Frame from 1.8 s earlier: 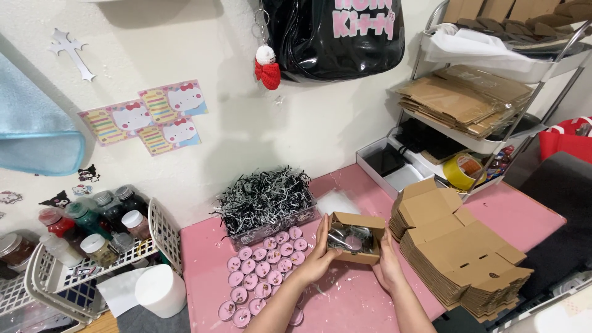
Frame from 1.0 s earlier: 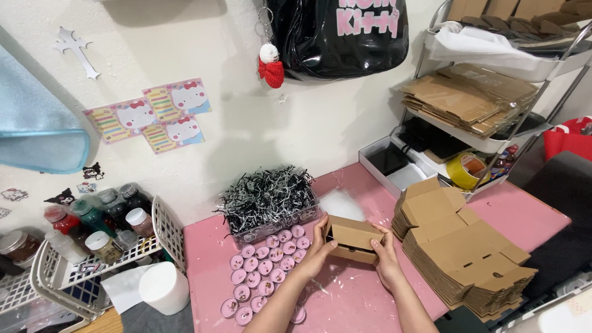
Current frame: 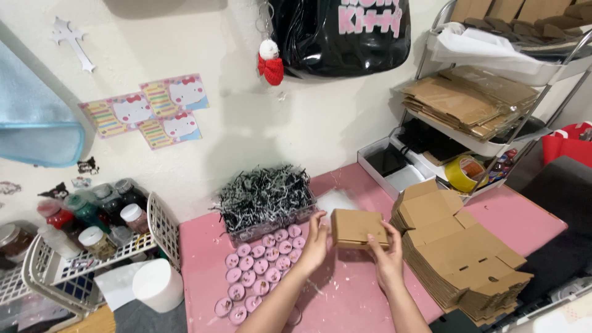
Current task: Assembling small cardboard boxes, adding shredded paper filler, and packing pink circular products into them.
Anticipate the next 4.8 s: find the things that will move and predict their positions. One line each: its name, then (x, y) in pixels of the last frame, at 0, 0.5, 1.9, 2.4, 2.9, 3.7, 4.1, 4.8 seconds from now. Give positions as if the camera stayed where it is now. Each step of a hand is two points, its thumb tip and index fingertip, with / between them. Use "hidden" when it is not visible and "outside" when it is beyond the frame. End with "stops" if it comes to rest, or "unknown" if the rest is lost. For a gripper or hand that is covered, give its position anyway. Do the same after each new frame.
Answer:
small brown cardboard box: (358, 228) (363, 180) (345, 175) stops
small brown cardboard box: (455, 245) (455, 245) (452, 230) (455, 237) (451, 218) (333, 254) (340, 257) (347, 241)
stack of clear plastic bags: (335, 202) (348, 210) (341, 229) (341, 229) (341, 229) hidden hidden hidden
left hand: (327, 223)/(327, 214) (356, 212)/(339, 191) (383, 233)/(386, 227) (402, 255)/(404, 237) (417, 255)/(414, 241) (293, 223)/(309, 223) (305, 229)/(322, 234) (315, 260)/(305, 211)
right hand: (370, 238)/(380, 223) (372, 180)/(385, 173) (403, 229)/(417, 213) (412, 235)/(418, 235) (447, 206)/(451, 206) (386, 265)/(395, 230) (368, 292)/(376, 248) (374, 268)/(376, 233)

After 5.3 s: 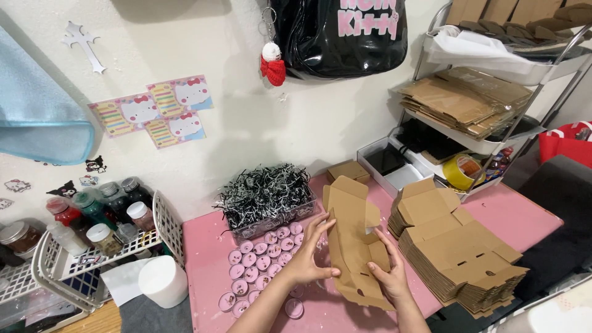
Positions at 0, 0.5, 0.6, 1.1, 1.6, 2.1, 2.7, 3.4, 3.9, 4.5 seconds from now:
small brown cardboard box: (356, 245) (353, 250) (353, 249) (353, 251) (359, 250) (358, 236) (356, 240) (351, 240) (364, 257) (358, 250)
left hand: (338, 276)/(333, 220) (336, 279)/(327, 216) (337, 278)/(328, 217) (338, 284)/(335, 226) (344, 270)/(336, 224) (345, 272)/(342, 243) (341, 261)/(328, 231) (339, 269)/(318, 230) (343, 270)/(338, 249) (337, 266)/(339, 243)
right hand: (367, 265)/(377, 233) (364, 267)/(378, 232) (364, 267)/(377, 234) (365, 266)/(378, 232) (372, 267)/(388, 232) (403, 267)/(384, 229) (366, 261)/(382, 234) (363, 268)/(376, 237) (361, 267)/(365, 247) (376, 261)/(371, 252)

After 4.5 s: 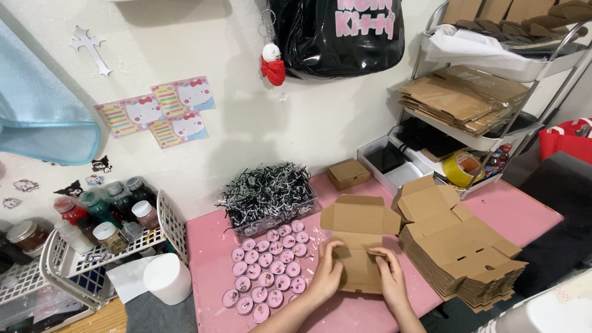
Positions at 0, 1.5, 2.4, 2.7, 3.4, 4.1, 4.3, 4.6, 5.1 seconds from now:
small brown cardboard box: (359, 248) (351, 250) (351, 250) (351, 250) (351, 250) (359, 249) (349, 236) (344, 228) (345, 229)
tuft of black and white shredded paper: hidden hidden (296, 180) (305, 175) (379, 212) (357, 264) (354, 248) (348, 241) (354, 244)
left hand: (338, 264)/(340, 241) (287, 192)/(284, 176) (282, 197)/(281, 197) (280, 203)/(277, 201) (286, 200)/(287, 180) (343, 267)/(341, 263) (343, 253)/(339, 252) (338, 247)/(338, 221) (349, 248)/(349, 234)
right hand: (377, 258)/(372, 249) (290, 184)/(288, 178) (307, 181)/(304, 176) (323, 174)/(319, 167) (399, 217)/(391, 208) (368, 269)/(367, 261) (367, 246)/(364, 237) (354, 244)/(351, 230) (362, 237)/(360, 230)

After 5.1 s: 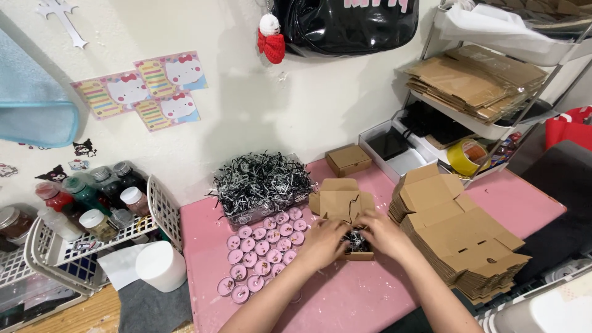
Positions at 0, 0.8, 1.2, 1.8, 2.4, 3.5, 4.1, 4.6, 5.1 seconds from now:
small brown cardboard box: (345, 222) (344, 220) (352, 226) (359, 242) (346, 237) stops
tuft of black and white shredded paper: (355, 240) (350, 239) (346, 248) stops
small clear plastic bag: hidden hidden hidden hidden hidden (319, 188) (333, 209) (335, 210) (339, 209)
left hand: (349, 244)/(349, 228) (351, 259)/(340, 242) (324, 240)/(326, 226) (323, 225)/(319, 215) (334, 234)/(328, 228) (319, 200)/(299, 170) (321, 212)/(319, 209) (323, 215)/(321, 209) (325, 217)/(323, 211)
right hand: (362, 231)/(360, 223) (354, 223)/(352, 213) (374, 236)/(374, 220) (335, 193)/(336, 182) (329, 192)/(327, 187) (332, 180)/(331, 177) (347, 218)/(350, 204) (349, 222)/(349, 205) (347, 222)/(352, 209)

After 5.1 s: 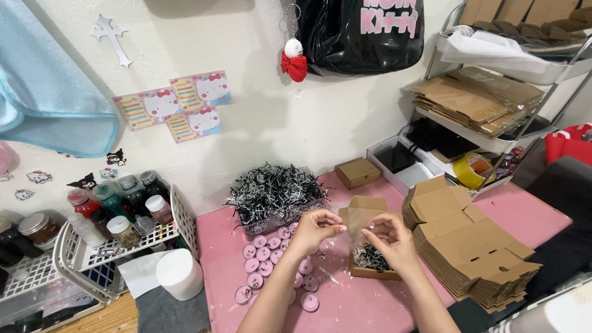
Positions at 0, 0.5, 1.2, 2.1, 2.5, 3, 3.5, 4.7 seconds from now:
small clear plastic bag: (357, 222) (352, 220) (344, 235) (329, 232) (331, 240) (351, 255) (340, 264) (347, 259)
round pink tealight candle: (310, 302) (310, 302) (310, 302) (310, 302) (316, 298) (353, 221) (354, 236) (345, 247)
left hand: (343, 230)/(341, 224) (350, 235)/(346, 201) (349, 241)/(348, 221) (330, 218)/(324, 213) (330, 225)/(329, 221) (345, 254)/(348, 247) (347, 251)/(349, 246) (351, 244)/(352, 237)
right hand: (365, 235)/(370, 222) (360, 241)/(358, 235) (352, 248)/(354, 243) (310, 315)/(325, 288) (316, 311)/(324, 292) (359, 232)/(353, 210) (362, 244)/(350, 227) (362, 247)/(355, 240)

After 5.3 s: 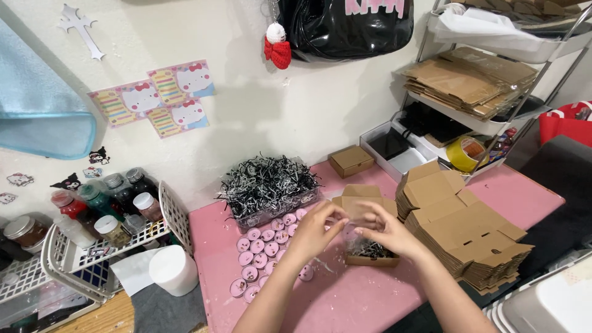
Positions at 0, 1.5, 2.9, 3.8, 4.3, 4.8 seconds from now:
small brown cardboard box: (370, 231) (364, 223) (368, 224) (366, 226) (364, 224) (360, 223)
tuft of black and white shredded paper: (372, 248) (355, 240) (355, 229) (352, 225) hidden hidden
small clear plastic bag: (352, 236) (365, 238) (366, 230) (364, 228) hidden hidden
round pink tealight candle: (350, 235) (369, 240) (366, 233) (364, 227) hidden hidden
left hand: (347, 223)/(343, 218) (363, 262)/(347, 216) (360, 247)/(326, 205) (357, 241)/(336, 203) (348, 228)/(338, 202) (344, 225)/(344, 218)
right hand: (360, 231)/(356, 206) (388, 219)/(379, 220) (397, 218)/(385, 213) (409, 221)/(380, 209) (374, 231)/(373, 213) (373, 231)/(370, 212)

